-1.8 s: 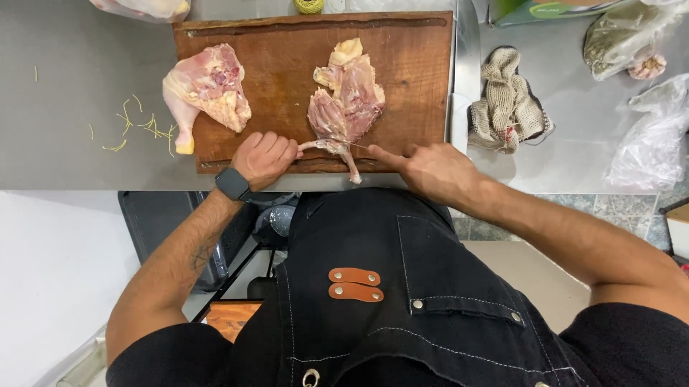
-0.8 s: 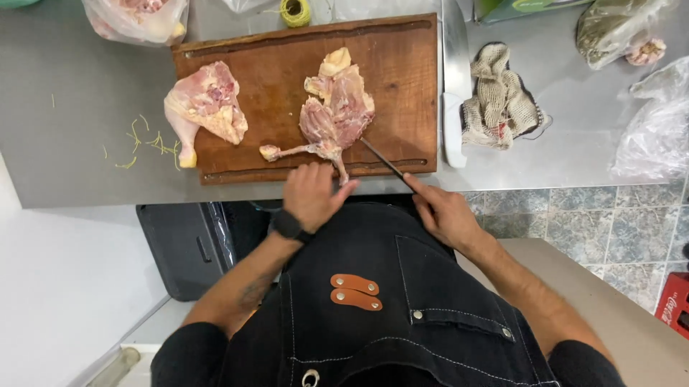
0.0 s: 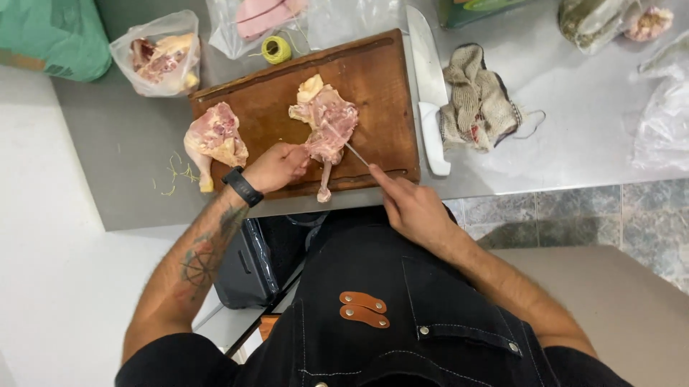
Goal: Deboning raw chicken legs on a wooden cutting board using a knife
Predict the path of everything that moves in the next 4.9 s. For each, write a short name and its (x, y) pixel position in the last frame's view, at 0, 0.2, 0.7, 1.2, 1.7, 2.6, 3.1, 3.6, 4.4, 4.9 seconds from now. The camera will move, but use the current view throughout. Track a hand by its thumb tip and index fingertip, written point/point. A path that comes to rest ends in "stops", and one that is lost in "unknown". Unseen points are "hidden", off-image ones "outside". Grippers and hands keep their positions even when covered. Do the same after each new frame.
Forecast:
boning knife with dark handle: (353, 152) (330, 152) (340, 164) (340, 163) (345, 176) (337, 189) (332, 183) (330, 191) (343, 178) (334, 186)
left hand: (307, 151)/(304, 169) (310, 154)/(307, 171) (317, 163)/(312, 178) (310, 167)/(306, 182) (299, 158)/(301, 180) (319, 155)/(308, 149) (315, 149)/(311, 138) (314, 152)/(309, 140) (312, 154)/(305, 146) (312, 156)/(312, 142)
right hand: (387, 196)/(370, 167) (369, 192)/(349, 169) (385, 206)/(361, 180) (384, 200)/(357, 172) (362, 220)/(355, 193) (335, 226)/(336, 207) (337, 222)/(334, 199) (336, 232)/(335, 209) (340, 222)/(341, 199) (331, 228)/(335, 204)

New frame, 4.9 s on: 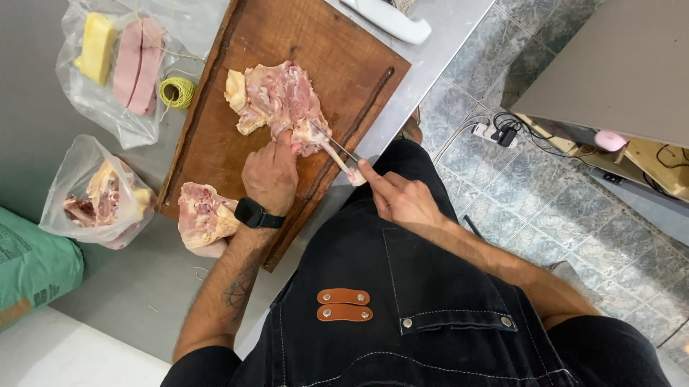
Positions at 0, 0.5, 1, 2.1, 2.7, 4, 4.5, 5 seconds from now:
boning knife with dark handle: (343, 149) (342, 154) (375, 147) (296, 103) (288, 108) (314, 68) (259, 166) (263, 157)
opened raw chicken leg meat: (278, 100) (277, 98) (272, 110) (272, 106) (277, 104) (242, 95) (251, 87) (256, 87)
chicken leg bone: (323, 144) (318, 145) (312, 160) (273, 137) (281, 137) (277, 130) (289, 136) (298, 135)
left hand: (299, 145)/(287, 133) (297, 146)/(283, 131) (327, 175)/(306, 175) (266, 147)/(256, 155) (263, 147)/(257, 157) (301, 158)/(307, 159) (279, 174)/(271, 165) (290, 175)/(280, 164)
right hand: (379, 190)/(361, 164) (379, 194)/(361, 170) (418, 178)/(412, 160) (347, 55)/(343, 71) (317, 17)/(304, 70) (365, 47)/(327, 52) (281, 121)/(269, 146) (293, 110)/(278, 123)

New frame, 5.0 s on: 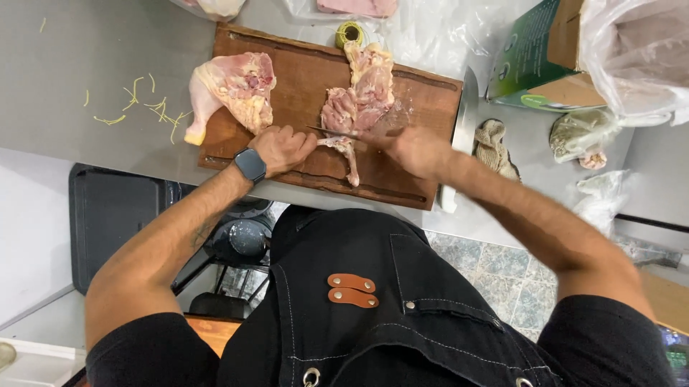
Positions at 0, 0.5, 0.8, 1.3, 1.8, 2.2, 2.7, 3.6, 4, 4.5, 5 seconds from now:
boning knife with dark handle: (339, 133) (348, 114) (349, 117) (358, 123) (361, 139) (363, 147) (433, 139) (434, 152) (437, 143) (392, 192) (392, 192)
opened raw chicken leg meat: (360, 95) (358, 95) (358, 95) (358, 99) (355, 115) stops
chicken leg bone: (342, 145) (340, 149) (340, 150) (342, 155) (339, 160) (333, 155) (251, 108) hidden hidden hidden hidden
clear plastic bag of chicken bones: (210, 8) (210, 8) (210, 8) (210, 8) (210, 8) (210, 8) (210, 8) (210, 8) outside outside outside
left hand: (303, 148)/(312, 137) (302, 153)/(312, 141) (303, 152)/(312, 139) (305, 156)/(310, 146) (304, 159)/(309, 150) (307, 158)/(304, 149) (226, 136)/(219, 114) outside outside (200, 7)/(193, 0) (194, 22)/(197, 17)
right hand: (389, 150)/(372, 139) (400, 151)/(363, 132) (412, 155)/(373, 136) (405, 171)/(370, 145) (406, 179)/(381, 159) (395, 183)/(372, 163) (429, 192)/(432, 157) (411, 186)/(421, 163) (411, 182)/(422, 164) outside outside

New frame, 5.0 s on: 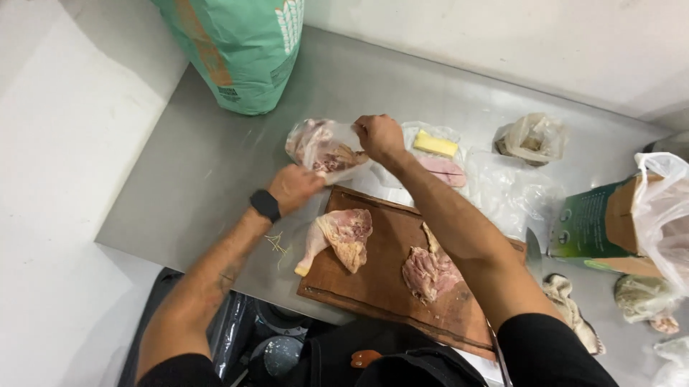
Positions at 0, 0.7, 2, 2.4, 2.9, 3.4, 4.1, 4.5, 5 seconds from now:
boning knife with dark handle: (497, 353) (497, 353) (578, 352) (594, 358) (573, 323) (568, 334) (542, 316) (567, 315) (567, 315)
opened raw chicken leg meat: (431, 271) (431, 271) (450, 291) (508, 309) (442, 274) (476, 273) (479, 269) (480, 283) (466, 305)
clear plastic bag of chicken bones: (326, 149) (346, 175) stops
left hand: (317, 187)/(321, 184) (334, 212)/(331, 210) (453, 301)/(452, 294) (513, 310)/(489, 314) (464, 281)/(436, 274) (481, 278)/(485, 252) (481, 286)/(478, 270) (496, 281)/(496, 264) (467, 298)/(477, 274)
right hand: (357, 129)/(355, 127) (506, 241)/(504, 231) (548, 372)/(560, 347) (561, 366)/(571, 341) (545, 353)/(556, 328) (533, 359)/(549, 337) (503, 337)/(515, 326) (530, 299)/(502, 272) (501, 333)/(489, 301)

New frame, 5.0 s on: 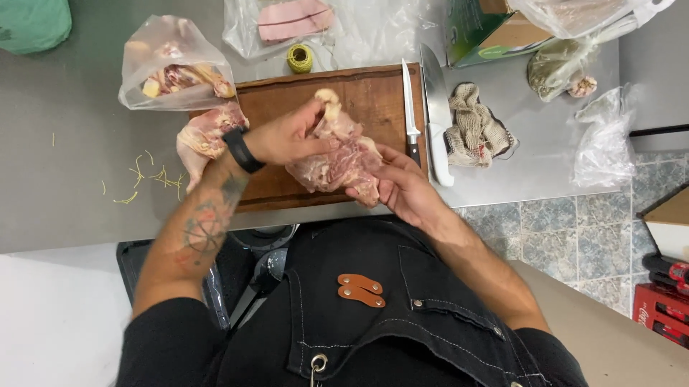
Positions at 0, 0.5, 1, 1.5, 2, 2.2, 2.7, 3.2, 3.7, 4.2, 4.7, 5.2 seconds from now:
boning knife with dark handle: (410, 116) (410, 116) (410, 116) (410, 116) (410, 116) (410, 116) (411, 115) (435, 119) (464, 133) (499, 181) (424, 168) (415, 162)
opened raw chicken leg meat: (339, 157) (356, 126) (354, 125) (349, 129) (339, 149) (339, 140) (339, 130) (339, 129) (339, 125) (351, 148) (347, 117) (343, 115)
left hand: (332, 149)/(337, 120) (336, 145)/(322, 143) (353, 147)/(347, 147) (351, 133)/(343, 130) (329, 127)/(321, 105) (324, 115)/(307, 86) (357, 159)/(354, 153) (377, 173)/(372, 161) (384, 166)/(398, 158) (409, 162)/(419, 150) (385, 160)/(392, 148) (385, 153)/(390, 143)
right hand: (369, 169)/(358, 143) (370, 169)/(363, 166) (358, 167)/(359, 161) (366, 137)/(334, 102) (345, 155)/(346, 129) (390, 138)/(400, 117) (403, 168)/(413, 140) (424, 162)/(431, 135) (452, 178)/(458, 158) (474, 224)/(480, 216) (403, 212)/(408, 184) (393, 208)/(403, 177)

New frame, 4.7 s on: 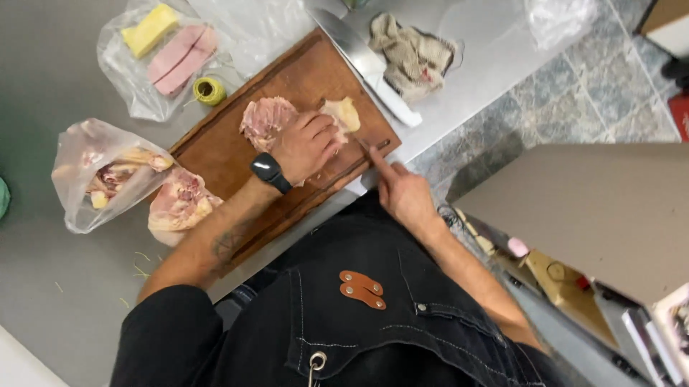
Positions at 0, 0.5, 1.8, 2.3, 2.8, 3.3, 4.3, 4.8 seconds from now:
boning knife with dark handle: (362, 142) (346, 144) (370, 144) (401, 167) (369, 151) (337, 124) (282, 139) (267, 149)
opened raw chicken leg meat: (280, 125) (277, 124) (277, 123) (297, 143) (297, 143) (297, 143) (290, 139) (289, 140)
small piece of yellow chicken fat: (347, 113) (347, 113) (347, 113) (380, 125) (248, 115) (171, 147) (87, 181) (87, 181)
left hand: (339, 143)/(339, 129) (337, 136)/(336, 123) (333, 135)/(335, 124) (368, 109)/(383, 106) (244, 98)/(256, 123) (114, 184)/(108, 161) (276, 157)/(263, 156) (262, 160)/(246, 151)
right hand: (383, 181)/(373, 153) (372, 183)/(363, 150) (394, 193)/(388, 165) (427, 210)/(413, 184) (416, 195)/(401, 163) (399, 165)/(387, 135) (342, 161)/(339, 148) (343, 167)/(333, 157)

